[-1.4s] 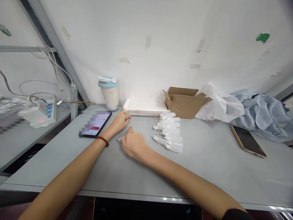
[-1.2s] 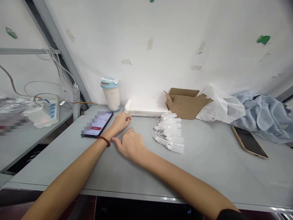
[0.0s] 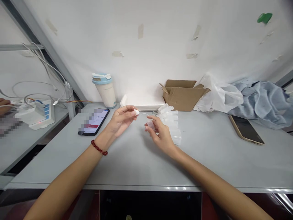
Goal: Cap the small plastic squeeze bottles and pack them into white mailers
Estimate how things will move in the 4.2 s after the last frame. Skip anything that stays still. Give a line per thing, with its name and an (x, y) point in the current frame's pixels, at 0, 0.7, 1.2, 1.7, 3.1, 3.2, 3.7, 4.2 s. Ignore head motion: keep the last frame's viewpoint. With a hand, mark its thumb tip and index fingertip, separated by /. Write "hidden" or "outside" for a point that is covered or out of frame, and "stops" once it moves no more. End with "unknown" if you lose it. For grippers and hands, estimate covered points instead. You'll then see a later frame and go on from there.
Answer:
white needle-tip bottle cap: (137, 112) (146, 122) (147, 124) (147, 125) (146, 125) (146, 124) (146, 125) hidden
left hand: (137, 113)/(137, 111) (148, 123)/(146, 122) (147, 124)/(146, 123) (147, 122)/(144, 131) (150, 125)/(147, 127) (150, 125)/(147, 127) (148, 121)/(143, 131) (152, 127)/(145, 136)
right hand: (148, 128)/(146, 118) (150, 129)/(147, 120) (147, 129)/(150, 119) (150, 130)/(150, 118) (150, 121)/(155, 129) (150, 121)/(157, 129) (148, 125)/(149, 125) (151, 119)/(160, 129)

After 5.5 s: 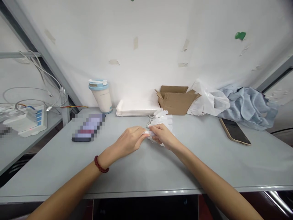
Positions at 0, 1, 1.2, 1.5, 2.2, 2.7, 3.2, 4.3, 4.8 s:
small translucent squeeze bottle: (150, 132) (156, 120) (158, 119) (157, 120) (152, 124) (152, 124) (149, 125) (147, 125) (147, 128)
white needle-tip bottle cap: (146, 132) (152, 120) (154, 118) (151, 120) (147, 123) (148, 123) (146, 125) (145, 125) (144, 127)
left hand: (147, 134)/(145, 139) (143, 127)/(143, 135) (143, 126)/(143, 133) (141, 122)/(142, 130) (142, 122)/(143, 127) (142, 123)/(144, 128) (141, 124)/(143, 129) (141, 123)/(142, 129) (142, 126)/(140, 131)
right hand: (149, 127)/(156, 133) (155, 117)/(155, 120) (157, 115)/(156, 119) (155, 117)/(154, 121) (151, 121)/(150, 124) (151, 121)/(150, 124) (149, 123)/(151, 128) (147, 124)/(148, 127) (147, 127)/(147, 129)

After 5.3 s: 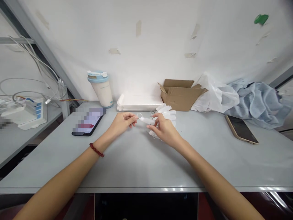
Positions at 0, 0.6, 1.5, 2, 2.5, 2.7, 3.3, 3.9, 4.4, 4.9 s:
small translucent squeeze bottle: (147, 121) hidden hidden hidden (133, 119) stops
white needle-tip bottle cap: (142, 119) hidden hidden hidden (130, 118) stops
small translucent squeeze bottle: hidden (152, 131) (150, 130) (157, 121) (160, 119) (159, 120) (154, 121) (154, 122) (153, 125) (154, 127)
right hand: (148, 126)/(151, 118) (154, 133)/(155, 134) (151, 127)/(147, 132) (158, 113)/(159, 124) (159, 112)/(162, 122) (159, 112)/(161, 122) (155, 115)/(156, 124) (154, 116)/(158, 126) (151, 117)/(154, 124) (151, 120)/(154, 126)

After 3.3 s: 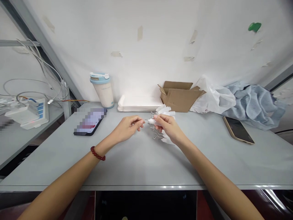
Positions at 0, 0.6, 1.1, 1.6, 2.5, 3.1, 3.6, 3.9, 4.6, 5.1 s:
small translucent squeeze bottle: (154, 122) (154, 123) (153, 125) (154, 127) (152, 128) (137, 123) (136, 121) (135, 120) (132, 118) hidden
left hand: (144, 121)/(144, 126) (144, 121)/(145, 126) (141, 125)/(144, 129) (142, 129)/(145, 132) (144, 127)/(145, 131) (128, 121)/(127, 125) (126, 121)/(125, 125) (128, 119)/(126, 121) (132, 120)/(133, 116) (140, 124)/(142, 120)
right hand: (155, 116)/(156, 125) (154, 116)/(158, 126) (152, 118)/(154, 125) (151, 121)/(154, 127) (151, 120)/(153, 128) (159, 118)/(156, 119) (154, 127)/(152, 126) (158, 127)/(153, 127) (156, 126)/(150, 127) (153, 123)/(152, 123)

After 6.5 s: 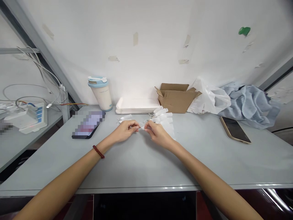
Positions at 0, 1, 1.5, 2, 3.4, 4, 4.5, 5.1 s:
small translucent squeeze bottle: (145, 127) (145, 126) (145, 127) (132, 126) hidden hidden hidden hidden
left hand: (140, 127)/(140, 130) (142, 127)/(143, 127) (141, 128)/(140, 132) (125, 129)/(118, 132) unknown
right hand: (147, 129)/(146, 130) (149, 127)/(147, 128) (148, 126)/(147, 124) (153, 124)/(150, 122) (154, 122)/(149, 123) (149, 123)/(147, 121) stops

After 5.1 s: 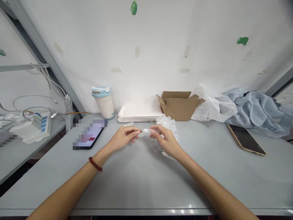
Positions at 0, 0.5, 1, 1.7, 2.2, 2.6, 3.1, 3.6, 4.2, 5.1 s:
small translucent squeeze bottle: (150, 131) (149, 135) (149, 136) (144, 135) (127, 132) (132, 135) (134, 133) hidden hidden hidden
small translucent squeeze bottle: hidden hidden hidden hidden hidden hidden (159, 122) (153, 130) (155, 137) (155, 136)
left hand: (140, 131)/(142, 134) (140, 136)/(142, 139) (142, 138)/(143, 142) (136, 135)/(136, 139) (125, 126)/(123, 131) (126, 131)/(122, 137) (131, 135)/(125, 137) (142, 136)/(143, 127) (144, 137)/(145, 141) (144, 137)/(147, 140)
right hand: (152, 130)/(149, 130) (151, 133)/(148, 135) (150, 135)/(148, 137) (149, 137)/(147, 134) (155, 131)/(153, 130) (159, 127)/(156, 126) (163, 122)/(158, 122) (154, 131)/(150, 128) (155, 136)/(153, 136) (156, 134)/(154, 137)

